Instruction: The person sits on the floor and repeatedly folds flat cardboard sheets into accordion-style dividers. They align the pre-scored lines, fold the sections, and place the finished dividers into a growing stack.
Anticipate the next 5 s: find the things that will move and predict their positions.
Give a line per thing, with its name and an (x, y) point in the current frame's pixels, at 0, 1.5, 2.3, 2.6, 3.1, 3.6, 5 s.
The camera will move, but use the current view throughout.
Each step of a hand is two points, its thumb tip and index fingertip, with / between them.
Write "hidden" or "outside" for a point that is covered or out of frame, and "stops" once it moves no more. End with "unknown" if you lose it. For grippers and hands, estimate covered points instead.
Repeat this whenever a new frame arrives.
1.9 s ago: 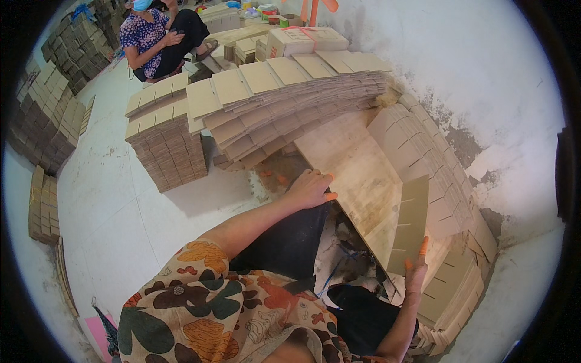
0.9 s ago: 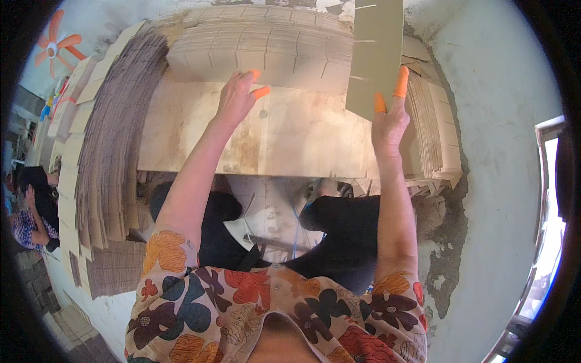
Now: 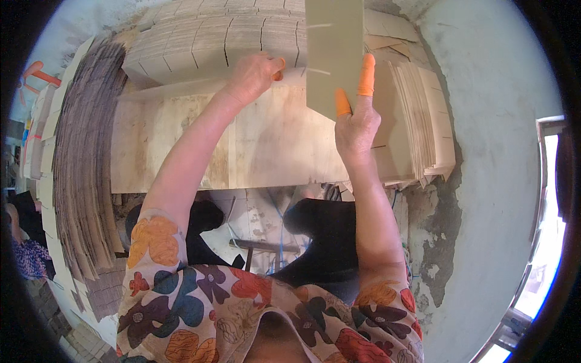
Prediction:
short slotted cardboard strip: (334, 50) (330, 42) (318, 42) (319, 46) (310, 47) (298, 59) (322, 61)
long slotted cardboard strip: (227, 86) (285, 115) (273, 129) (274, 133) (245, 151) (248, 156) (275, 147)
long slotted cardboard strip: hidden (232, 56) (210, 71) (209, 83) (193, 96) (196, 105) (273, 103)
left hand: (278, 75)/(274, 71) (276, 53)/(278, 41) (282, 54)/(285, 49) (289, 62)/(289, 56) (279, 70)/(282, 69) (270, 75)/(272, 71) (270, 46)/(273, 42)
right hand: (343, 89)/(377, 57) (346, 112)/(355, 74) (334, 118)/(345, 82) (337, 120)/(345, 87) (334, 128)/(343, 91) (330, 130)/(333, 93) (344, 140)/(350, 109)

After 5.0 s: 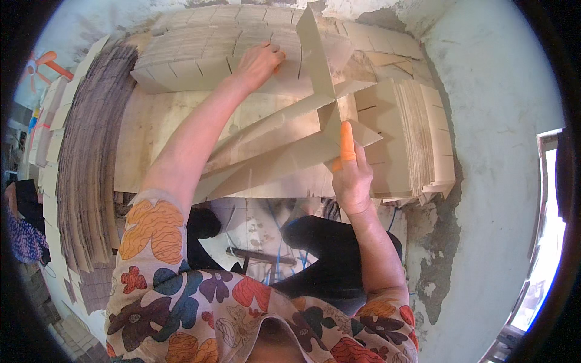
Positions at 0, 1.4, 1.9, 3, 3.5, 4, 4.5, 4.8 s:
short slotted cardboard strip: (321, 82) (327, 87) (328, 88) (329, 94) (329, 104) (328, 120) (298, 156) (308, 158)
long slotted cardboard strip: (272, 163) (277, 170) (278, 171) (275, 177) (276, 183) (269, 198) (243, 203) (242, 203)
long slotted cardboard strip: (272, 121) (273, 126) (273, 125) (270, 128) (270, 131) (267, 140) (239, 161) (239, 161)
long slotted cardboard strip: (227, 71) (223, 81) (225, 85) (221, 79) (220, 82) (215, 94) (205, 125) (202, 123)
left hand: (274, 64)/(276, 61) (272, 71)/(281, 64) (269, 80)/(276, 74) (274, 69)/(278, 63) (278, 71)/(279, 66) (286, 80)/(281, 73) (261, 116)/(258, 106) (231, 147)/(224, 129)
right hand: (340, 160)/(347, 129) (341, 165)/(345, 137) (343, 165)/(347, 136) (342, 166)/(345, 135) (341, 170)/(344, 138) (345, 181)/(345, 144) (331, 177)/(322, 149) (343, 175)/(335, 155)

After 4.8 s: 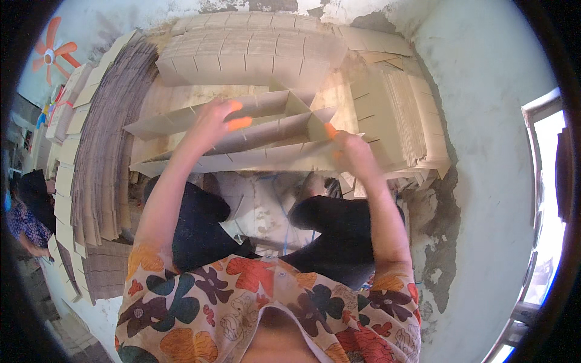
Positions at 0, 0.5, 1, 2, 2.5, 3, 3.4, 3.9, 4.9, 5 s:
long slotted cardboard strip: (254, 161) (257, 159) (257, 159) (210, 166) (215, 164) (248, 161) (248, 161) (248, 161) (235, 162) (235, 162)
long slotted cardboard strip: (250, 137) (248, 129) (220, 132) stops
short slotted cardboard strip: (374, 118) (373, 118) (376, 109) (287, 113) (278, 114) (284, 128) stops
short slotted cardboard strip: hidden hidden hidden hidden (369, 117) (372, 120) (374, 117) (394, 98) (243, 125) (244, 127)
left hand: (244, 122)/(238, 107) (207, 130)/(208, 123) (184, 175)/(175, 163) (263, 158)/(260, 141) (261, 149)/(260, 149) (291, 145)/(280, 111) (278, 135)/(269, 107) (220, 158)/(213, 141) (240, 154)/(237, 148) (241, 153)/(237, 148)
right hand: (341, 146)/(333, 129) (389, 136)/(400, 122) (392, 128)/(402, 132) (327, 123)/(315, 98) (307, 128)/(303, 123) (380, 114)/(391, 98) (390, 137)/(402, 126) (408, 119)/(416, 117) (291, 130)/(287, 112) (287, 133)/(283, 116)

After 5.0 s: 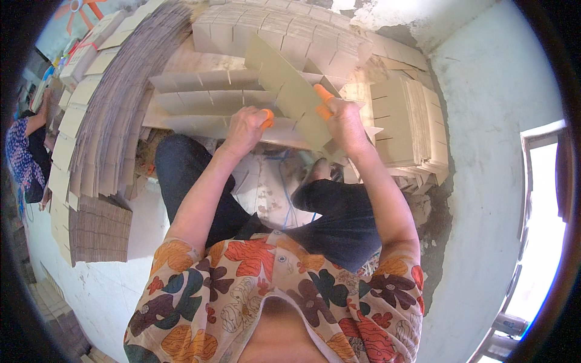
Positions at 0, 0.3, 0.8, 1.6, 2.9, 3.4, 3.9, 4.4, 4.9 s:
long slotted cardboard strip: (263, 130) (267, 130) (275, 126) (275, 128) (252, 127) (252, 127) (277, 127) (277, 127) (241, 127)
short slotted cardboard strip: (290, 93) (282, 102) (289, 102) (265, 80) stops
short slotted cardboard strip: hidden hidden (391, 119) (389, 120) (258, 83) (254, 102) stops
short slotted cardboard strip: hidden hidden hidden hidden hidden (386, 120) (391, 117) (420, 99) (229, 75)
left hand: (269, 123)/(268, 117) (269, 121)/(268, 115) (275, 118)/(274, 113) (246, 122)/(244, 108) (243, 121)/(240, 117) (243, 120)/(242, 114) (222, 123)/(218, 106) (209, 120)/(202, 107) (209, 123)/(207, 119)
right hand: (321, 110)/(320, 94) (306, 122)/(304, 114) (307, 130)/(304, 113) (401, 133)/(412, 124) (287, 91)/(281, 79) (267, 102)/(271, 99) (400, 140)/(413, 131) (417, 120)/(428, 115) (270, 87)/(266, 55)

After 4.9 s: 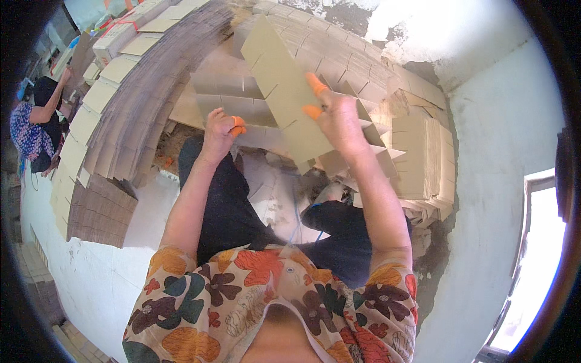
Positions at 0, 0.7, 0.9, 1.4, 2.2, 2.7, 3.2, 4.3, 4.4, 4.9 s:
long slotted cardboard strip: (272, 141) (288, 147) (286, 146) (288, 143) (286, 143) (283, 149) (278, 150) (285, 141) (285, 131) (291, 123)
long slotted cardboard strip: (259, 111) (259, 111) (259, 111) (259, 111) (259, 111) (259, 111) (259, 111) (278, 106) hidden hidden
long slotted cardboard strip: (241, 86) (241, 86) (241, 86) (241, 86) (241, 86) (241, 86) (241, 86) (270, 89) hidden hidden
short slotted cardboard strip: (283, 91) (259, 102) (252, 110) (256, 114) (256, 114) hidden hidden hidden hidden hidden
short slotted cardboard strip: hidden hidden (406, 155) (410, 153) (439, 94) (226, 84) (217, 94) (237, 108) hidden hidden
left hand: (242, 130)/(242, 126) (243, 130)/(242, 125) (243, 129)/(242, 123) (246, 133)/(236, 114) (220, 125)/(217, 115) (221, 125)/(221, 120) (222, 124)/(222, 119) (233, 117)/(238, 83) (240, 106)/(250, 76) (262, 91)/(262, 94)
right hand: (312, 109)/(315, 78) (275, 114)/(275, 106) (265, 121)/(267, 116) (416, 155)/(433, 144) (437, 135)/(447, 126) (265, 103)/(265, 72) (251, 104)/(246, 86) (322, 105)/(340, 97) (310, 130)/(325, 118) (331, 140)/(329, 132)

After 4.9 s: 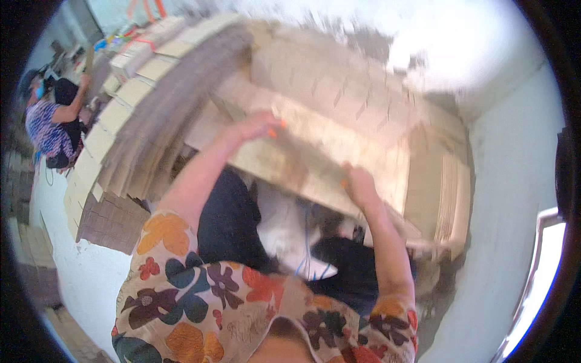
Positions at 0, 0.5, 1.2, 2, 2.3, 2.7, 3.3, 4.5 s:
long slotted cardboard strip: (307, 159) (132, 66) hidden hidden hidden hidden hidden hidden
short slotted cardboard strip: (425, 191) (419, 195) (424, 192) (462, 158) (414, 134) (412, 134) (400, 126) (397, 125)
long slotted cardboard strip: hidden hidden hidden (336, 101) (329, 99) (330, 114) (347, 142) (356, 162)
long slotted cardboard strip: hidden hidden hidden hidden hidden hidden (354, 104) (339, 105)
left hand: (278, 126)/(278, 128) (137, 98)/(140, 80) (274, 196)/(268, 190) (353, 118)/(353, 104) (358, 109)/(363, 102) (364, 125)/(365, 125) (385, 155)/(381, 146) (371, 117)/(372, 115)
right hand: (347, 178)/(345, 169) (427, 179)/(438, 163) (432, 213)/(446, 207) (457, 182)/(461, 181) (419, 162)/(434, 152) (415, 156)/(433, 144) (394, 170)/(409, 146) (393, 173)/(403, 153)

